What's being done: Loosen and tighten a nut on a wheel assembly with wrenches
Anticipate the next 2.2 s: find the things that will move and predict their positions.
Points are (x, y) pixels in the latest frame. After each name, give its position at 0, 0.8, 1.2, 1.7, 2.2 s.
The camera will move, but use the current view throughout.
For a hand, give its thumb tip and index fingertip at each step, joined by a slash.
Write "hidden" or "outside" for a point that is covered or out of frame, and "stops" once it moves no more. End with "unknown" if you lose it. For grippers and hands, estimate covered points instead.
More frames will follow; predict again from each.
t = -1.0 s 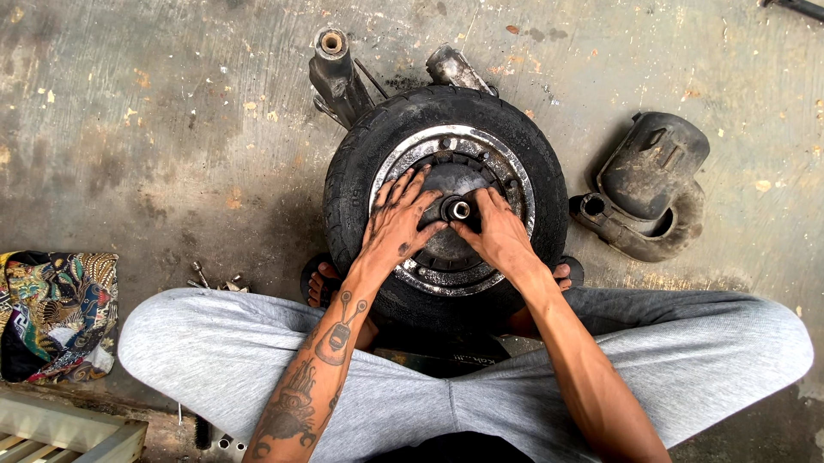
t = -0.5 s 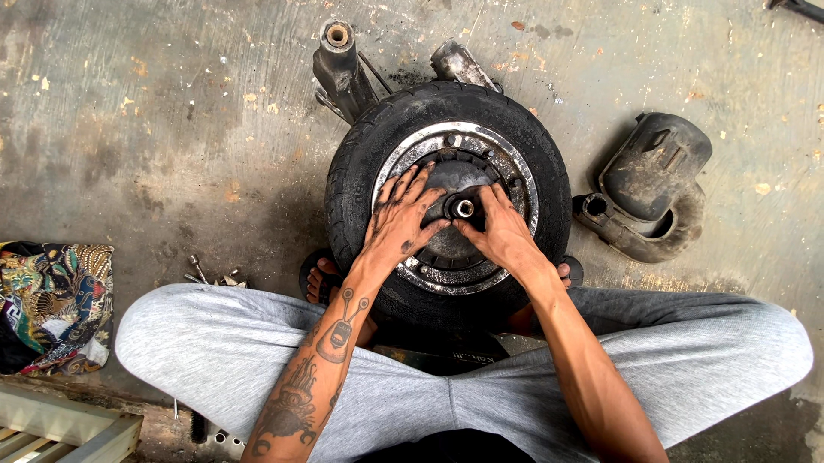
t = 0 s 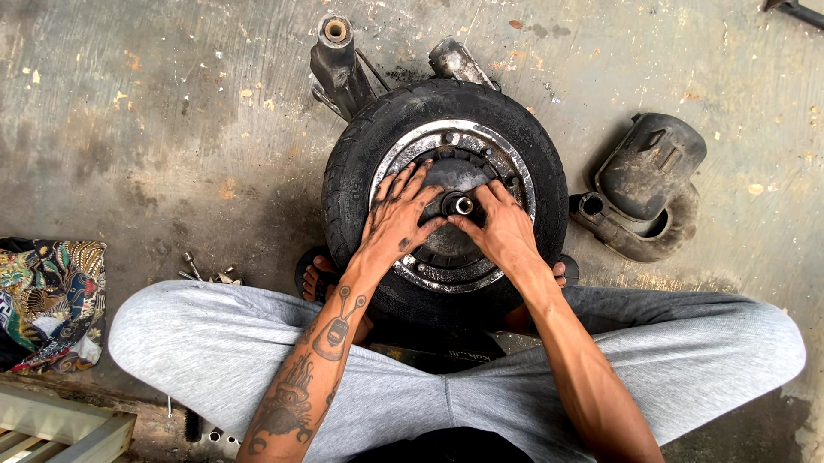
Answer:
left hand: (444, 223)/(439, 191) (445, 223)/(440, 193) (465, 216)/(466, 186) (473, 215)/(476, 193) (464, 217)/(468, 187)
right hand: (454, 221)/(471, 204) (453, 222)/(471, 203) (470, 190)/(477, 203) (483, 189)/(463, 208) (485, 184)/(476, 187)

